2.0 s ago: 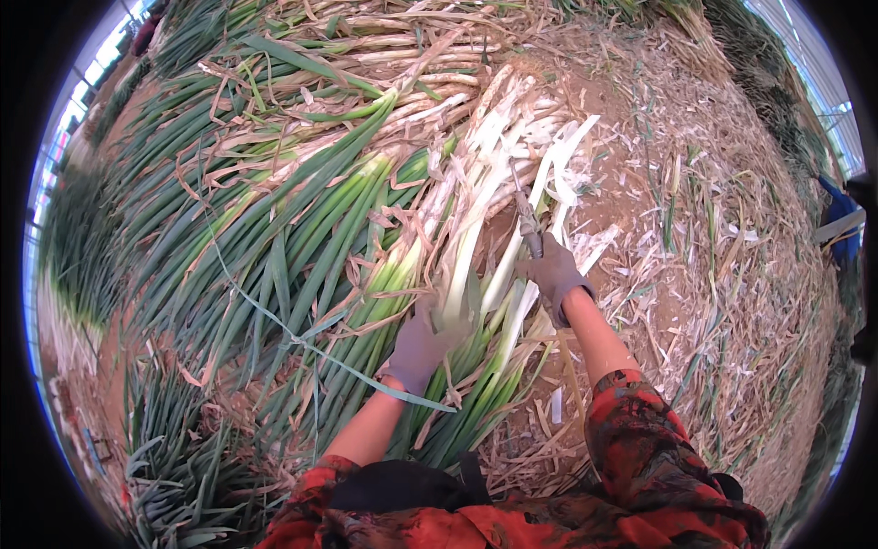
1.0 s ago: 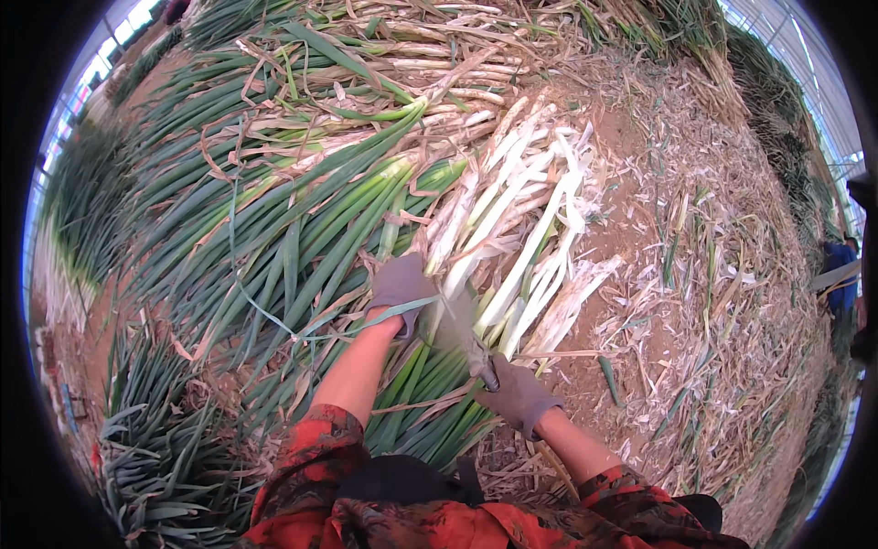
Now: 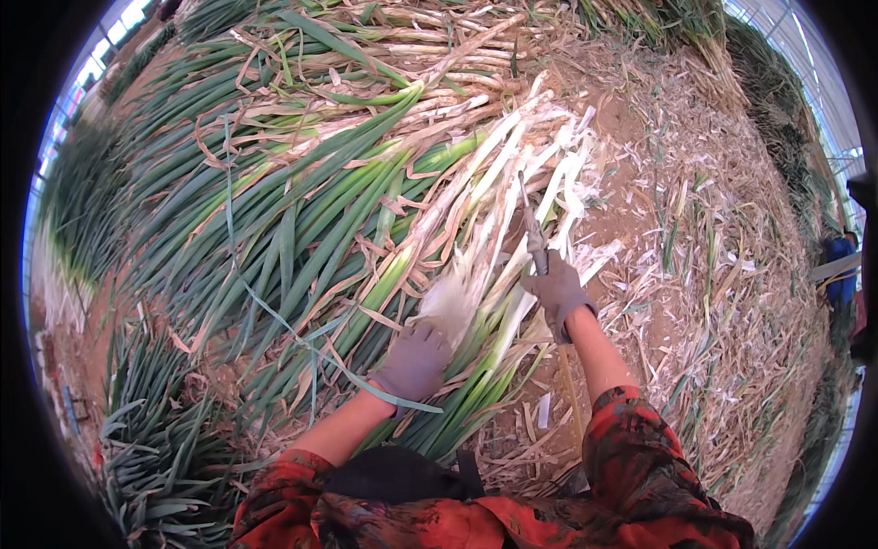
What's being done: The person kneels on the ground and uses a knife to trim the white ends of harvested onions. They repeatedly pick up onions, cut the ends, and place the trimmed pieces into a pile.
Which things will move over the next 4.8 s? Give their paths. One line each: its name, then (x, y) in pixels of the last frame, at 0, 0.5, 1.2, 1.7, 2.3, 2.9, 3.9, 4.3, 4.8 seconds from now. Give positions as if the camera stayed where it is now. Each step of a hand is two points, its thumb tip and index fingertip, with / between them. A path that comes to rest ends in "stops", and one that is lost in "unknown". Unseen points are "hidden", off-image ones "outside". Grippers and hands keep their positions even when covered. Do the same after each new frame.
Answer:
metal trimming tool with hose: (535, 236) (522, 255) (503, 252) (502, 214) (557, 255) (540, 213) (532, 286) (549, 229) (598, 232)
bunch of green onions: (397, 269) (405, 260) (426, 289) (427, 287) (480, 291) hidden hidden hidden hidden
small bunch of green onions: hidden hidden hidden hidden hidden (457, 260) (473, 309) (479, 306) (525, 352)
left hand: (437, 372)/(439, 347) (416, 262)/(401, 248) (429, 321)/(416, 296) (424, 295)/(416, 289) (484, 317)/(483, 290) (452, 286)/(443, 258) (466, 327)/(452, 315) (489, 342)/(468, 316) (515, 355)/(511, 347)
right hand: (525, 281)/(541, 268) (508, 298)/(526, 288) (493, 299)/(513, 285) (496, 255)/(512, 239) (535, 295)/(550, 288) (527, 256)/(546, 249) (519, 331)/(538, 319) (540, 263)/(556, 250) (578, 272)/(592, 265)

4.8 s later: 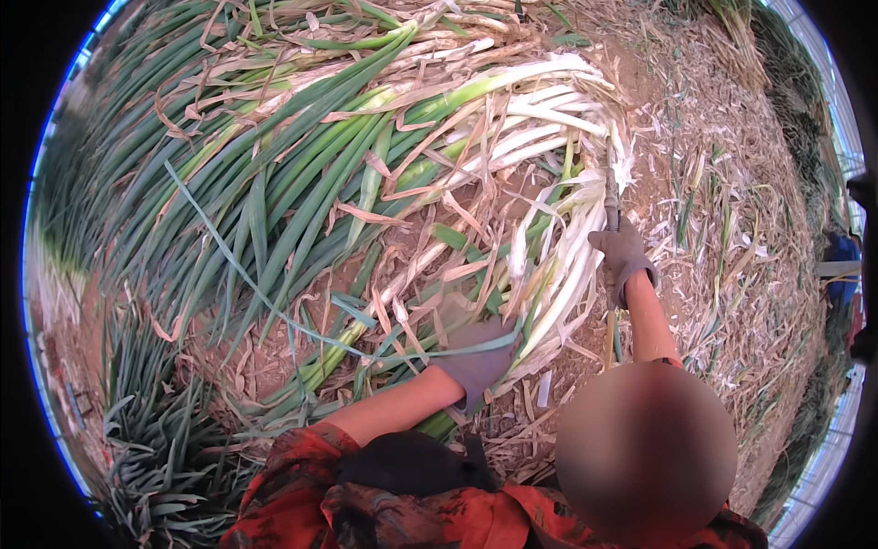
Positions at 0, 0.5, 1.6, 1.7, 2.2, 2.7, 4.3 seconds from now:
metal trimming tool with hose: (612, 199) (530, 290) (457, 327) (480, 277) (523, 168) (572, 209) (475, 316)
green onion with dry skin: (377, 305) (390, 299) (386, 264) (390, 262) (427, 277) (506, 292) hidden
bunch of green onions: hidden hidden hidden hidden hidden (412, 197) (424, 241)
left hand: (517, 334)/(512, 324) (381, 325)/(374, 296) (368, 256)/(360, 250) (370, 257)/(361, 249) (431, 286)/(422, 256) (502, 305)/(486, 286) (406, 247)/(386, 227)
right hand: (588, 242)/(603, 234) (519, 333)/(540, 321) (452, 368)/(474, 344) (470, 327)/(494, 306) (514, 213)/(538, 198) (547, 257)/(563, 249) (474, 336)/(499, 311)

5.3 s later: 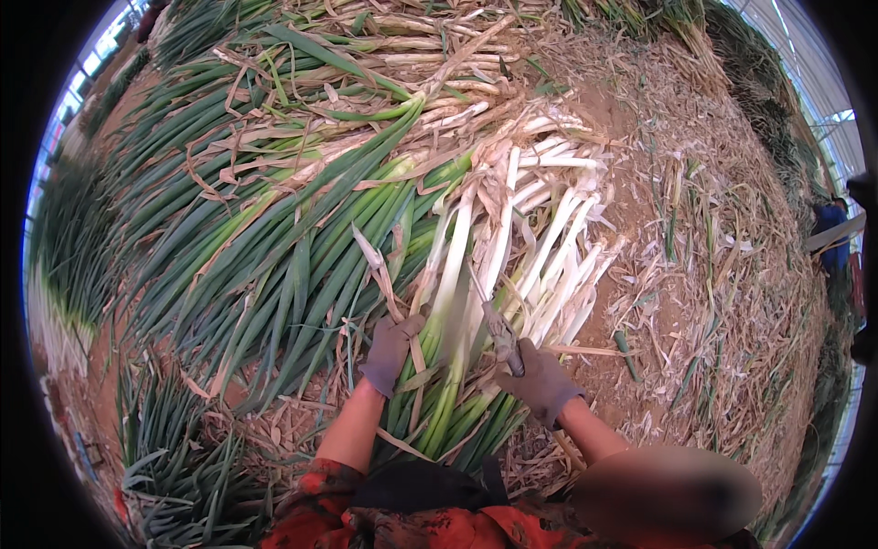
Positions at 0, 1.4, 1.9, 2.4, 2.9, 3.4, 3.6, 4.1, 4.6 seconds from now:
metal trimming tool with hose: (501, 334) (514, 245) (552, 263) (506, 327) (525, 310) (531, 257) (526, 254) (530, 245) (597, 266)
bunch of green onions: (436, 318) (493, 348) hidden hidden hidden hidden hidden hidden hidden
pair of thick green onions: hidden (446, 175) (446, 175) (444, 263) (454, 281) (450, 339) (440, 336) (468, 327) (511, 306)
left hand: (424, 319)/(429, 319) (502, 383)/(488, 323) (411, 190)/(395, 164) (435, 300)/(417, 269) (450, 317)/(425, 298) (457, 371)/(444, 360) (434, 308)/(426, 314) (471, 362)/(460, 325) (495, 312)/(496, 287)
right hand: (498, 379)/(521, 361) (528, 274)/(542, 260) (537, 305)/(554, 294) (508, 362)/(526, 342) (514, 356)/(535, 339) (531, 299)/(548, 280) (527, 296)/(543, 282) (539, 285)/(551, 270) (571, 302)/(580, 298)

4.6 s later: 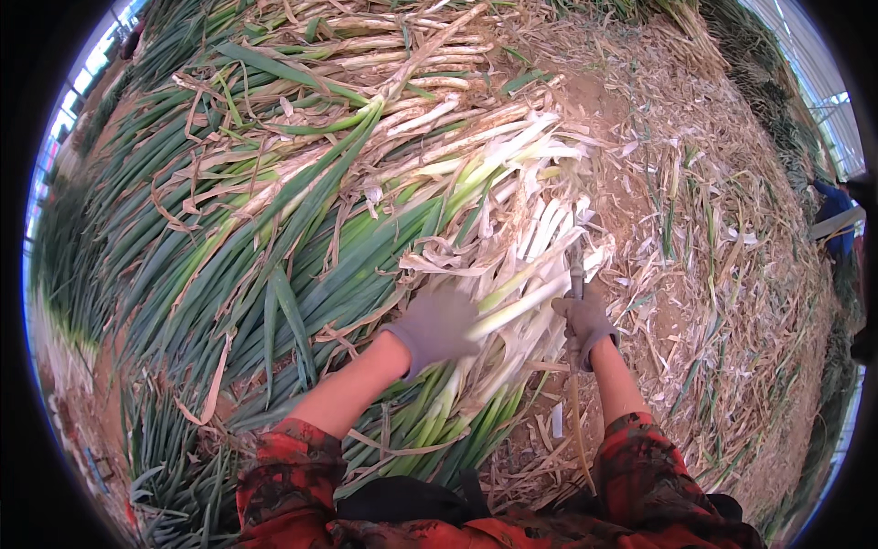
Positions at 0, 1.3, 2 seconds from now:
metal trimming tool with hose: (576, 268) (540, 272) (519, 290)
long green onion: (460, 195) (446, 313) (439, 340)
left hand: (462, 326)/(463, 298) (436, 350)/(423, 325) (423, 255)/(408, 244)
right hand: (548, 309)/(559, 303) (527, 317)/(540, 309) (507, 340)/(526, 328)

